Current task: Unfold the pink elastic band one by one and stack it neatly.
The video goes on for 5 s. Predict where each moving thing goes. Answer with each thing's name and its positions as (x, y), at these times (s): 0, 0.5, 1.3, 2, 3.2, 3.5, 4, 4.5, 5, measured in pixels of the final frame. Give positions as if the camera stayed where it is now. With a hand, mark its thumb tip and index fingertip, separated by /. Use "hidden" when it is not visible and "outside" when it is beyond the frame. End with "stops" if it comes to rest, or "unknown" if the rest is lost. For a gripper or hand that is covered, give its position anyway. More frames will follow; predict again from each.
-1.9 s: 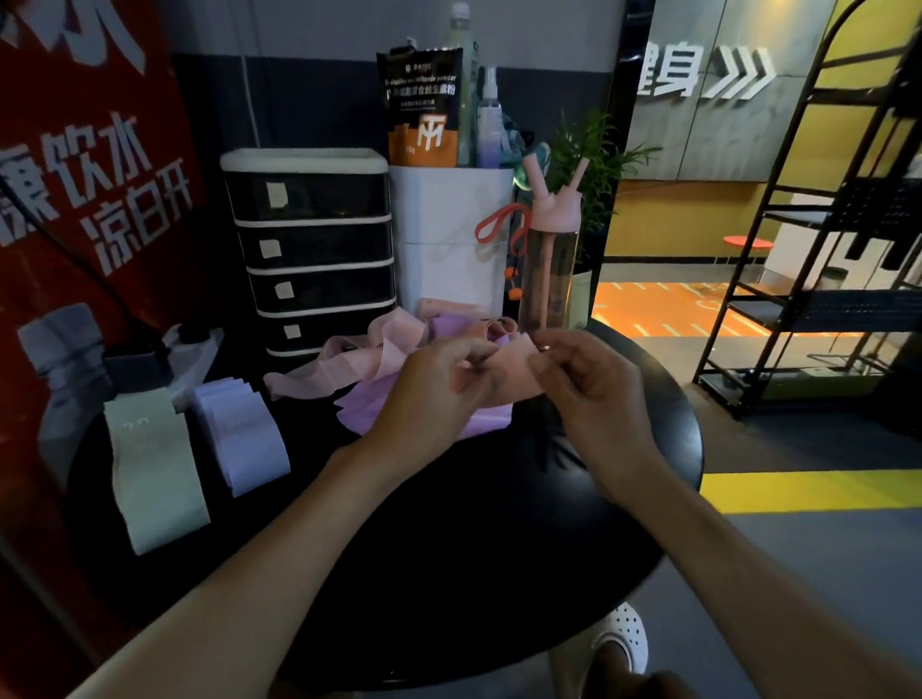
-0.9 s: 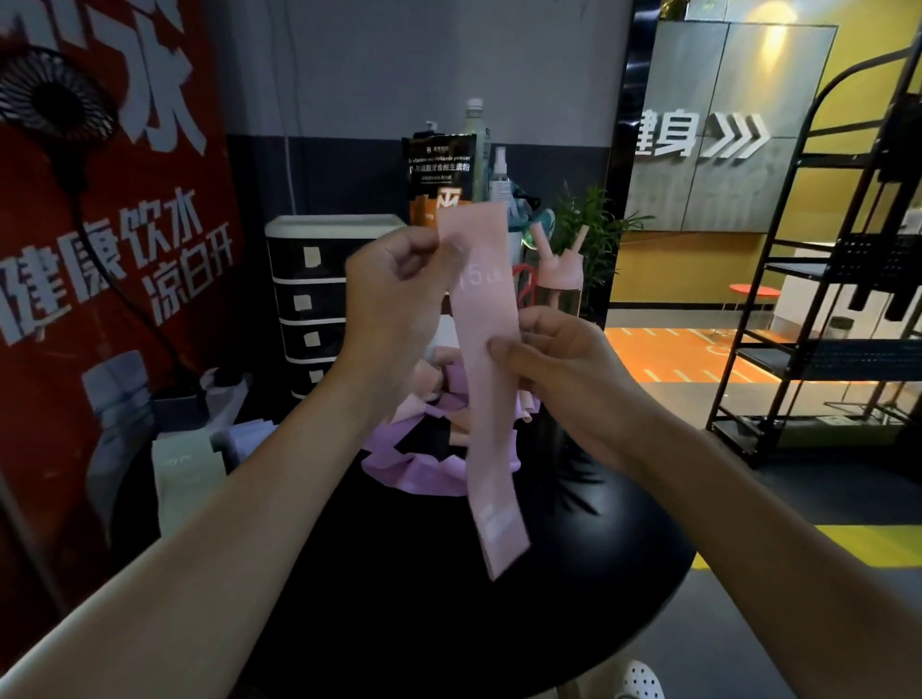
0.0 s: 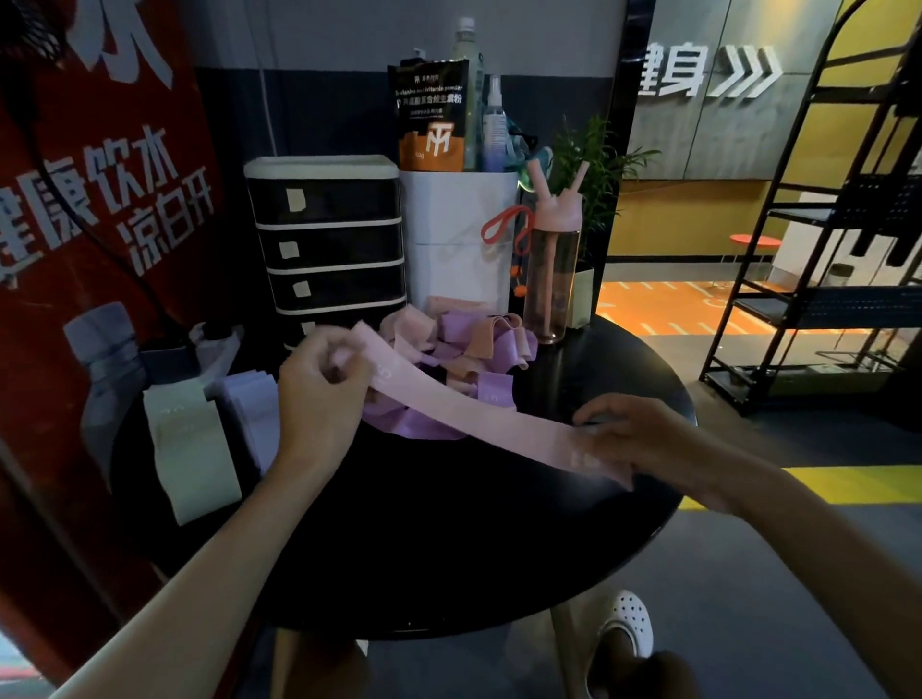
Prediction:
pink elastic band: (483, 421) (505, 466) (502, 468) (501, 444) stops
pink elastic band: (481, 337) (481, 337) (481, 337) (488, 336) (481, 284) (467, 265) (461, 277) (471, 295) (476, 330)
left hand: (359, 364)/(363, 340) (389, 461)/(398, 459) (430, 464)/(442, 462) (494, 358)/(482, 358) (473, 226)/(480, 229) (453, 196)/(458, 201) (441, 238)/(445, 251) (482, 264)/(495, 277) (456, 313)/(457, 315)
right hand: (587, 448)/(571, 427) (597, 437)/(579, 436) (565, 440)/(555, 441) (547, 442)/(545, 431) (534, 322)/(529, 318) (506, 223)/(499, 235) (483, 242)/(480, 237) (531, 246)/(522, 235) (566, 313)/(552, 314)

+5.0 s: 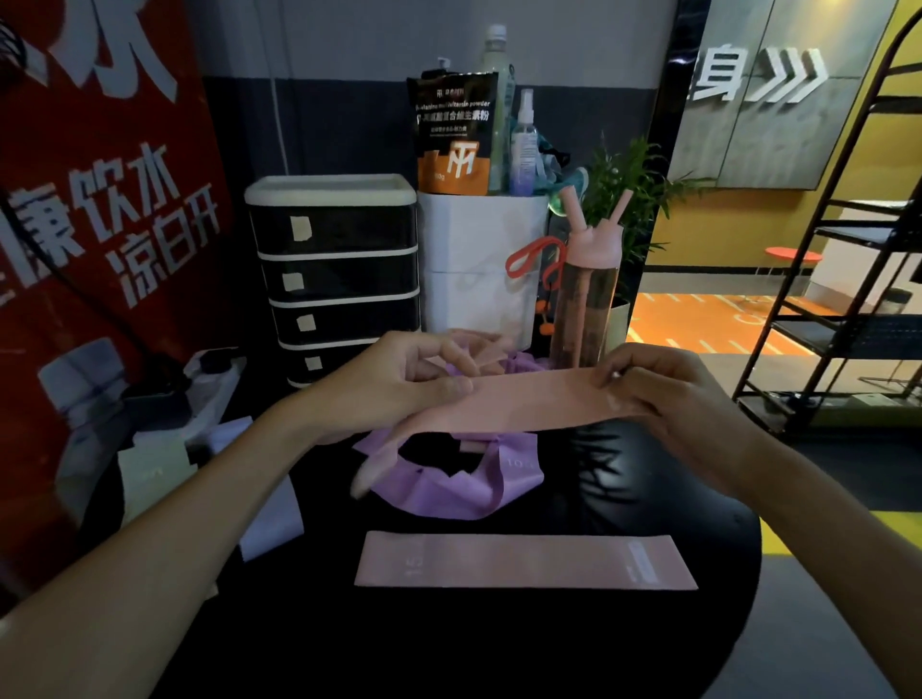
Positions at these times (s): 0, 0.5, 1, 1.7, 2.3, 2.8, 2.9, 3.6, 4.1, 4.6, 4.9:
pink elastic band: (497, 402) (518, 525) (526, 559) stops
pink elastic band: (420, 371) (420, 371) (420, 371) (420, 371) (420, 371) (407, 368) (408, 367) (397, 363) (428, 349) (444, 334) (451, 324)
left hand: (474, 385)/(475, 384) (409, 504)/(410, 502) (423, 570)/(424, 536) (420, 579)/(423, 554) (440, 495)/(435, 475) (427, 488)/(430, 474) (426, 488)/(431, 472) (385, 408)/(395, 404) (423, 298)/(429, 324) (420, 264)/(418, 241) (433, 238)/(430, 211)
right hand: (608, 387)/(593, 395) (636, 525)/(623, 535) (641, 589)/(601, 538) (644, 590)/(630, 569) (528, 463)/(519, 457) (404, 421)/(394, 400) (400, 421)/(390, 412) (416, 331)/(413, 335) (446, 291)/(437, 290) (457, 281)/(453, 269) (460, 250)/(455, 263)

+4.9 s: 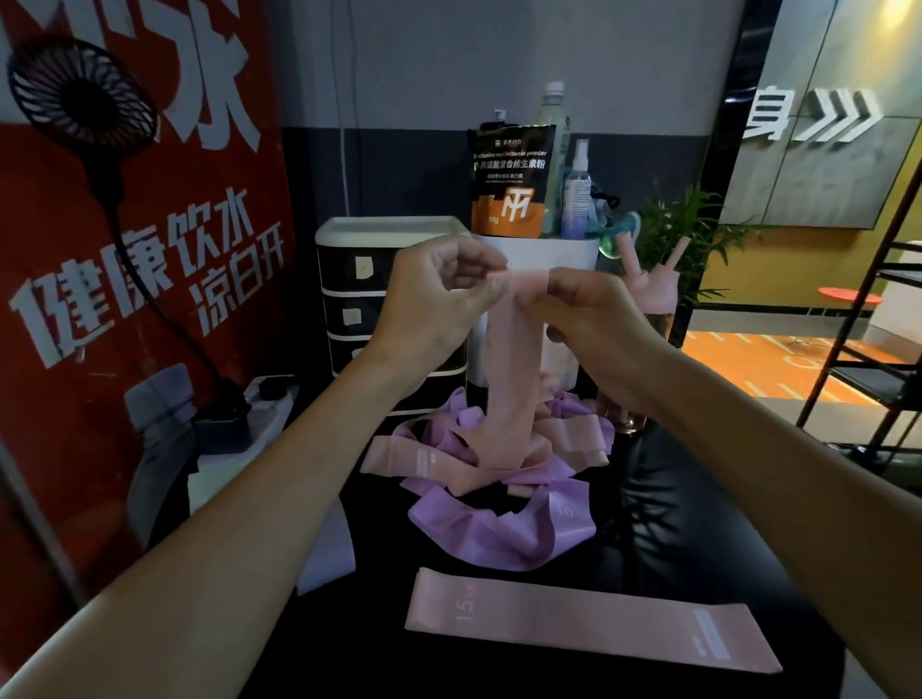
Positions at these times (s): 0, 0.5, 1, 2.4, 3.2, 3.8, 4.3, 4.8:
pink elastic band: (511, 368) (509, 362) (490, 347) (560, 592) (593, 634) stops
left hand: (503, 287)/(502, 261) (504, 270)/(521, 268) (488, 240)/(509, 248) (456, 515)/(455, 522) (483, 629)/(477, 599) (483, 637)/(483, 604) (482, 633)/(485, 600) (542, 474)/(527, 465)
right hand: (526, 297)/(519, 308) (536, 287)/(523, 279) (524, 263)/(529, 224) (728, 571)/(709, 558) (732, 668)/(709, 618) (736, 679)/(718, 628) (718, 665)/(709, 619) (588, 609)/(586, 595)

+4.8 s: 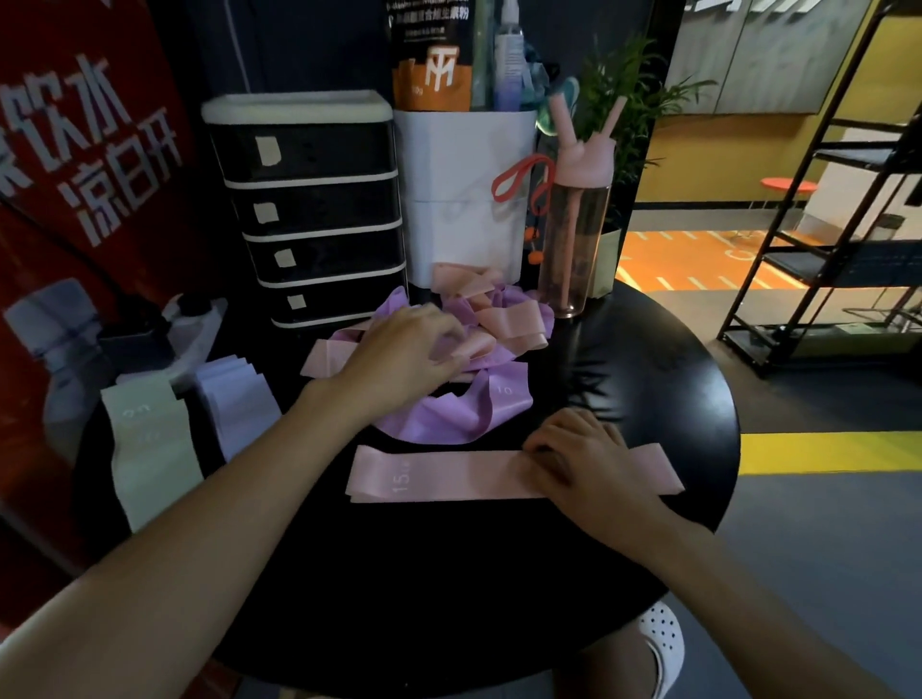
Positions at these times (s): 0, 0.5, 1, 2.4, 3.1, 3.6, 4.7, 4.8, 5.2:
pink elastic band: (339, 356) (386, 347) (418, 297) (439, 297) (458, 298) (445, 321) (446, 263) (451, 270) (455, 293)
left hand: (477, 352)/(464, 347) (476, 337)/(477, 347) (449, 235)/(459, 234) (434, 191)/(440, 177) (414, 208)/(414, 199) (425, 203)/(422, 172) (400, 98)/(397, 87) (384, 96)/(382, 88) (336, 173)/(343, 144)
right hand: (524, 467)/(523, 455) (527, 465)/(524, 454) (518, 370)/(512, 370) (474, 216)/(471, 188) (489, 224)/(487, 193) (468, 224)/(455, 200) (439, 241)/(438, 222) (445, 258)/(437, 261) (489, 341)/(474, 309)

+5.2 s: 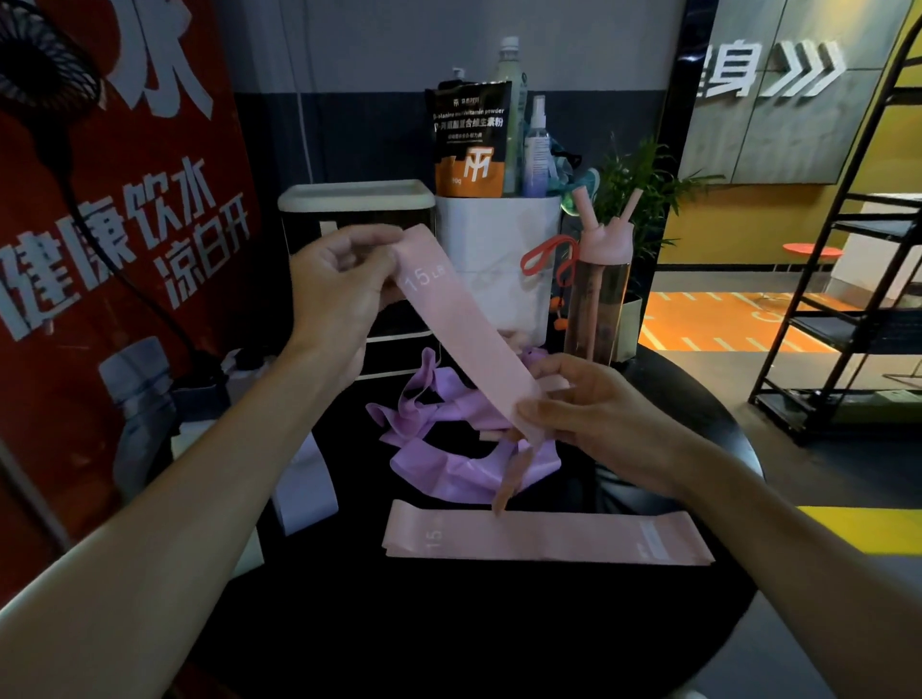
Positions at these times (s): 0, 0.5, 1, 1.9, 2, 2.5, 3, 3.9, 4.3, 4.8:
pink elastic band: (493, 368) (512, 444) (544, 512) (543, 536) stops
pink elastic band: hidden (496, 347) (496, 347) (496, 347) (496, 347) (496, 347) (496, 347) (490, 344) (502, 330) (520, 322)
left hand: (393, 262)/(401, 241) (363, 378)/(369, 360) (396, 503)/(404, 493) (440, 544)/(434, 536) (448, 553)/(447, 552) (511, 444)/(502, 437) (519, 473)/(507, 440) (515, 464)/(506, 442) (504, 411)/(512, 399) (532, 263)/(534, 246)
right hand: (521, 410)/(507, 379) (635, 462)/(626, 464) (670, 489)/(672, 474) (649, 524)/(651, 513) (648, 526)/(651, 521) (617, 466)/(618, 465) (519, 368)/(524, 359) (521, 343)/(517, 357) (545, 296)/(537, 303) (566, 242)/(553, 250)

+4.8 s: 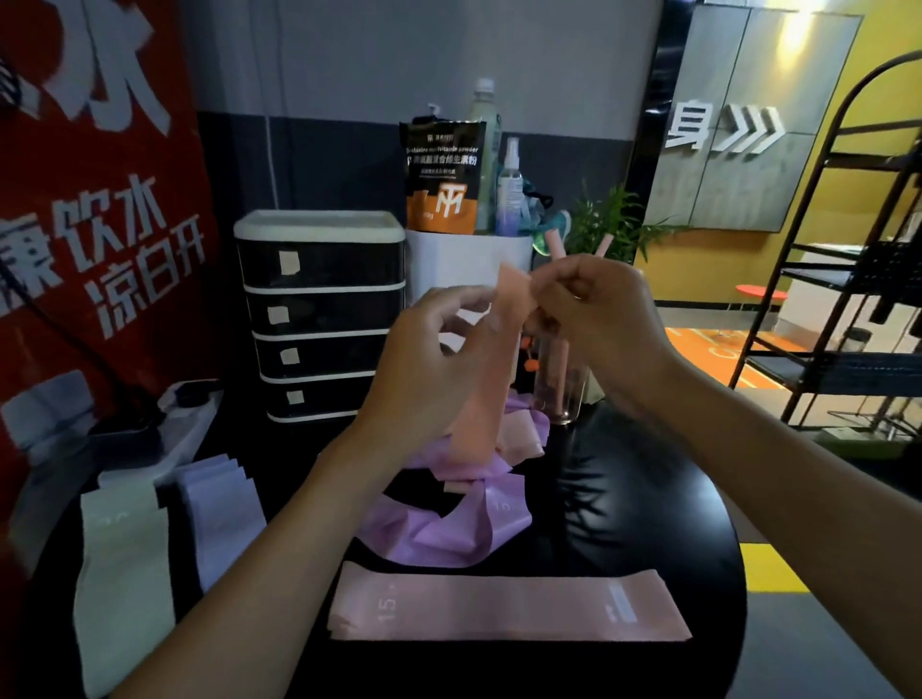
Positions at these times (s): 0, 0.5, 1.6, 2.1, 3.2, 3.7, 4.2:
pink elastic band: (490, 375) (483, 392) (500, 440) (516, 540) (498, 601) (511, 601) (513, 603)
left hand: (503, 312)/(506, 294) (469, 292)/(481, 279) (478, 460)/(488, 439) (406, 529)/(405, 514) (363, 557)/(376, 559) (408, 615)/(407, 589) (413, 621)/(411, 589)
right hand: (540, 290)/(526, 299) (523, 316)/(512, 290) (585, 365)/(606, 333) (656, 527)/(660, 534) (647, 604)/(652, 616) (648, 591)/(644, 580) (646, 606)/(629, 599)

